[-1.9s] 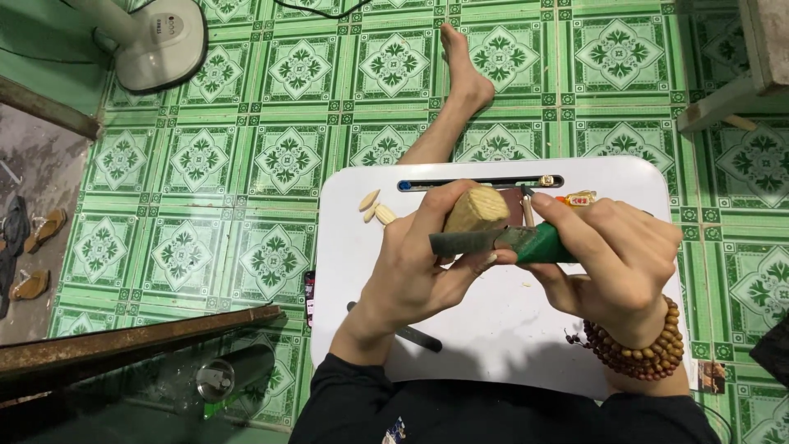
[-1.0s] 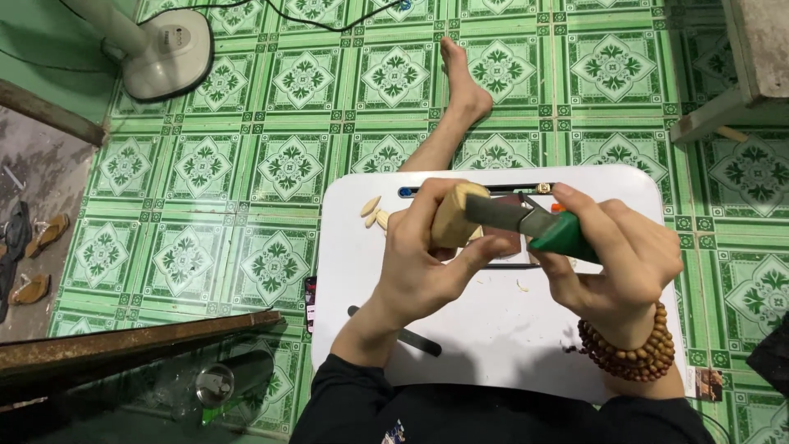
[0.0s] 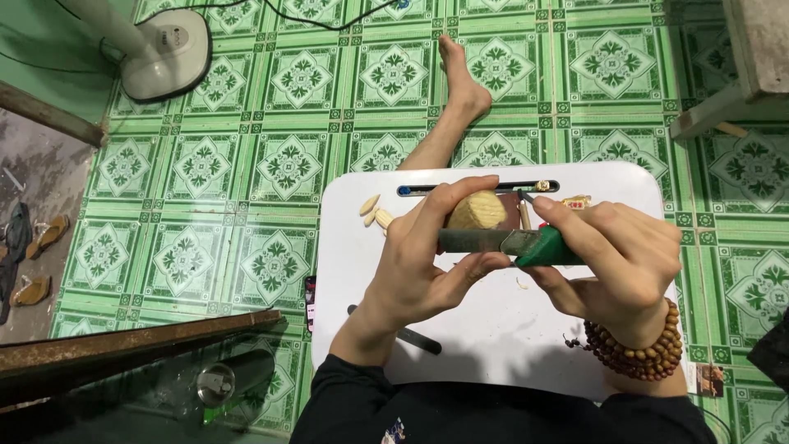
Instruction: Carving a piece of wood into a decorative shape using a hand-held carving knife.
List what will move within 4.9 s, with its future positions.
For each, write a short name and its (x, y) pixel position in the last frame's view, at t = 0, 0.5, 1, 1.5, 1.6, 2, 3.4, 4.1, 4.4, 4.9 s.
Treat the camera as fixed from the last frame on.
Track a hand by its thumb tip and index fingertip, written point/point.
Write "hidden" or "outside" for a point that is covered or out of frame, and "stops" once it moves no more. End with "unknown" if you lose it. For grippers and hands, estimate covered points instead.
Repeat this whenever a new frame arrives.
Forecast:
pale wood piece: (476, 216) (474, 215) (476, 215) (477, 215) (478, 216) (470, 225) (460, 224) (472, 229) (474, 231) (482, 228)
green-handled carving knife: (530, 245) (530, 244) (531, 245) (526, 250) (524, 251) (566, 225) (544, 243) (526, 255) (522, 254) (534, 259)
left hand: (507, 260)/(487, 183) (502, 261)/(485, 181) (504, 261)/(485, 187) (504, 265)/(472, 185) (504, 267)/(471, 187) (487, 244)/(483, 196) (502, 269)/(476, 197) (507, 282)/(473, 198) (500, 276)/(472, 207) (483, 261)/(473, 184)
right hand: (532, 266)/(543, 201) (534, 268)/(541, 201) (533, 267)/(542, 198) (531, 274)/(541, 207) (527, 273)/(544, 209) (563, 255)/(579, 188) (550, 265)/(556, 197) (527, 278)/(534, 208) (526, 274)/(533, 210) (528, 285)/(535, 218)

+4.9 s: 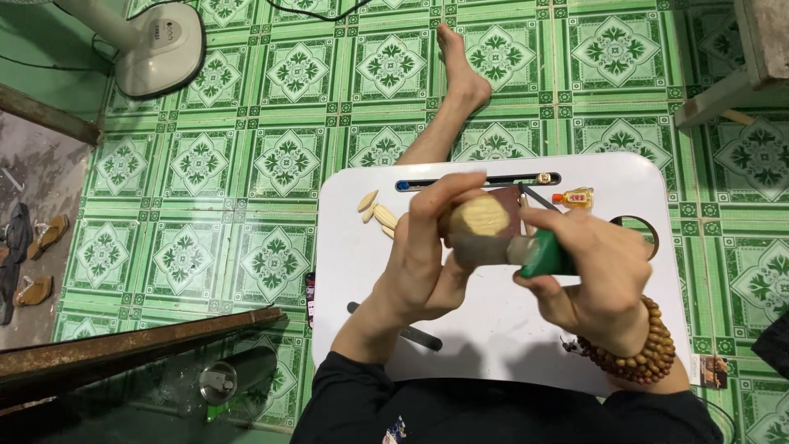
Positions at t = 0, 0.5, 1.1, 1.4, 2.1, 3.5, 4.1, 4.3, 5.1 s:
pale wood piece: (478, 222) (462, 235) (455, 253) (458, 231) (471, 214) (474, 205) (500, 214) (497, 220) (479, 193)
green-handled carving knife: (533, 253) (512, 266) (505, 274) (527, 247) (526, 238) (569, 213) (609, 215) (597, 221) (550, 214)
left hand: (479, 256)/(469, 176) (485, 297)/(474, 208) (487, 309)/(466, 224) (491, 274)/(472, 218) (499, 250)/(474, 188) (501, 231)/(489, 169) (510, 228)/(511, 183) (501, 232)/(518, 190) (471, 235)/(491, 142)
right hand: (527, 280)/(534, 211) (516, 290)/(517, 222) (510, 292)/(504, 230) (532, 270)/(545, 203) (529, 262)/(546, 195) (550, 238)/(569, 182) (541, 213)/(535, 210) (539, 219)/(536, 217) (528, 231)/(541, 186)

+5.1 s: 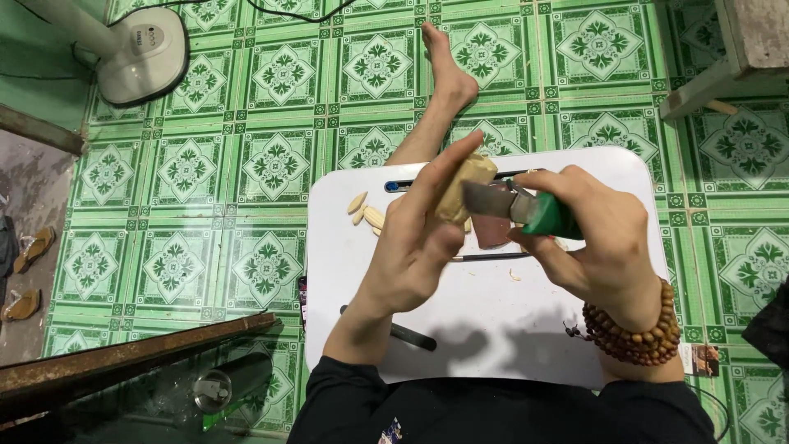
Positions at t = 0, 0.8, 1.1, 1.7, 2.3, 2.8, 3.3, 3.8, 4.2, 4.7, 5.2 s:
pale wood piece: (461, 192) (461, 204) (450, 203) (453, 214) (456, 208) (459, 200) (457, 194) (454, 212) (458, 194) (465, 195) (460, 189)
green-handled carving knife: (535, 210) (512, 226) (514, 224) (509, 236) (510, 237) (517, 226) (510, 219) (526, 215) (507, 227) (515, 224) (515, 221)
left hand: (453, 235)/(472, 140) (496, 241)/(466, 163) (478, 231)/(454, 139) (496, 251)/(471, 179) (491, 248)/(465, 163) (496, 248)/(469, 151) (488, 239)/(466, 159) (501, 230)/(465, 174) (492, 236)/(463, 137) (497, 235)/(469, 153) (504, 230)/(467, 136)
right hand: (514, 227)/(525, 182) (511, 236)/(527, 170) (501, 252)/(520, 168) (507, 260)/(520, 179) (505, 260)/(514, 180) (506, 247)/(518, 174) (503, 239)/(515, 166) (508, 234)/(543, 158) (502, 252)/(514, 174) (511, 246)/(526, 167) (507, 245)/(519, 167)

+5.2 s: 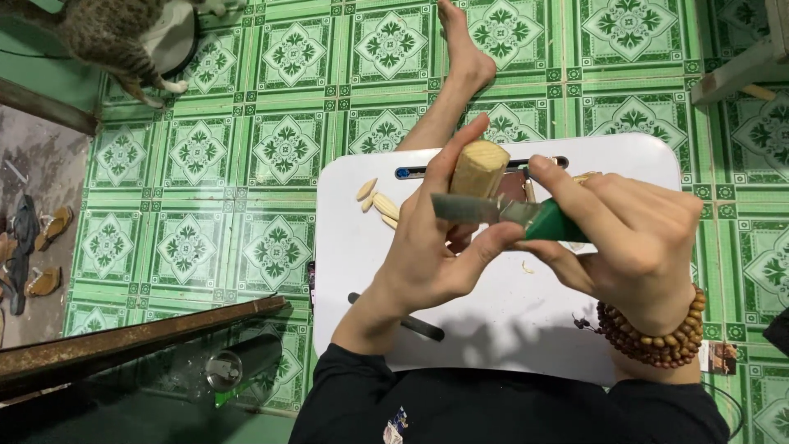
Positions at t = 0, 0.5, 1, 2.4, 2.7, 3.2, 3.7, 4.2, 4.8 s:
pale wood piece: (475, 183) (473, 197) (460, 184) (464, 178) (466, 193) (462, 205) (482, 187) (483, 184) (476, 185)
green-handled carving knife: (533, 217) (537, 223) (566, 204) (544, 212) (523, 228) (539, 220) (541, 219) (527, 217) (531, 219)
left hand: (521, 228)/(484, 125) (514, 239)/(478, 156) (477, 211)/(468, 149) (470, 217)/(479, 131) (507, 242)/(477, 168) (514, 233)/(469, 207) (512, 251)/(496, 136) (507, 230)/(481, 148) (516, 234)/(489, 133)
right hand: (523, 242)/(540, 159) (531, 246)/(558, 160) (557, 234)/(578, 145) (529, 239)/(547, 156) (519, 251)/(528, 172) (531, 241)/(560, 161) (521, 244)/(541, 167) (526, 243)/(551, 157) (521, 242)/(536, 165)

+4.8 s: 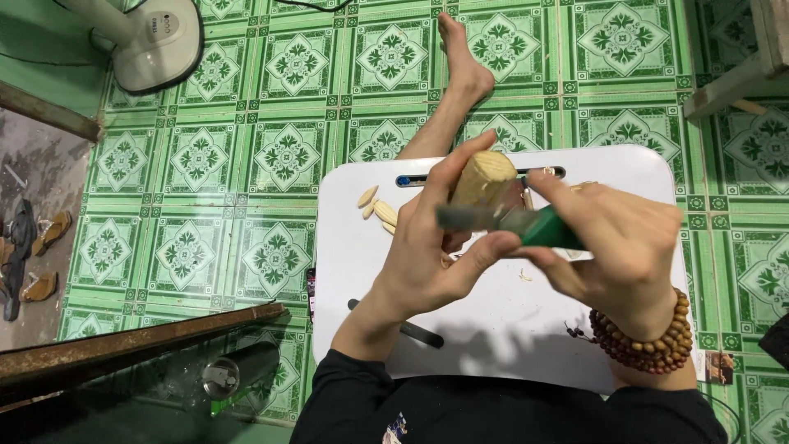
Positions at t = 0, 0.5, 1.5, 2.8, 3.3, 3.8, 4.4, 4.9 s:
pale wood piece: (478, 191) (487, 194) (471, 183) (465, 192) (464, 214) (472, 189) (450, 183) (479, 190)
green-handled carving knife: (531, 224) (530, 227) (535, 217) (531, 218) (555, 213) (533, 220) (557, 198) (527, 222)
left hand: (517, 238)/(491, 141) (512, 239)/(490, 157) (509, 233)/(485, 141) (503, 237)/(478, 130) (507, 228)/(487, 173) (512, 234)/(485, 145) (490, 208)/(466, 127) (507, 234)/(486, 140)
right hand: (521, 247)/(536, 172) (529, 249)/(551, 170) (519, 242)/(546, 166) (521, 245)/(535, 168) (547, 238)/(578, 159) (519, 243)/(541, 167) (539, 227)/(570, 151) (516, 247)/(533, 170)

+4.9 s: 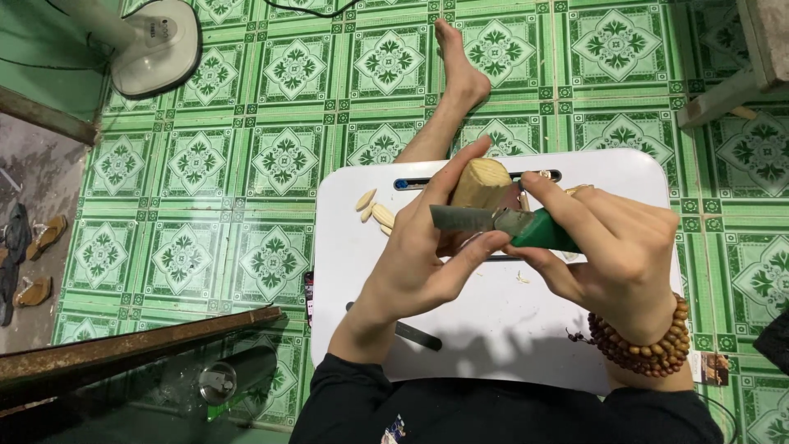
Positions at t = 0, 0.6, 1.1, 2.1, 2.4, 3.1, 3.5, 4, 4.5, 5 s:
pale wood piece: (477, 194) (460, 209) (468, 194) (459, 185) (483, 191) (495, 197) (458, 183) (525, 200) (482, 157) (481, 166)
green-handled carving knife: (524, 226) (550, 198) (522, 221) (556, 185) (553, 208) (572, 191) (541, 195) (619, 160) (517, 201) (516, 224)
left hand: (505, 237)/(484, 145) (503, 234)/(465, 164) (502, 240)/(487, 148) (467, 199)/(482, 140) (494, 228)/(489, 140) (500, 220)/(507, 153) (461, 211)/(441, 144) (504, 233)/(507, 168) (498, 225)/(480, 130) (501, 232)/(469, 144)
right hand: (513, 250)/(530, 175) (530, 219)/(565, 149) (515, 246)/(520, 173) (533, 213)/(545, 160) (519, 221)/(528, 175) (528, 187)/(531, 189) (496, 209)/(499, 154) (554, 174)/(550, 166) (515, 221)/(526, 166) (516, 243)/(529, 175)

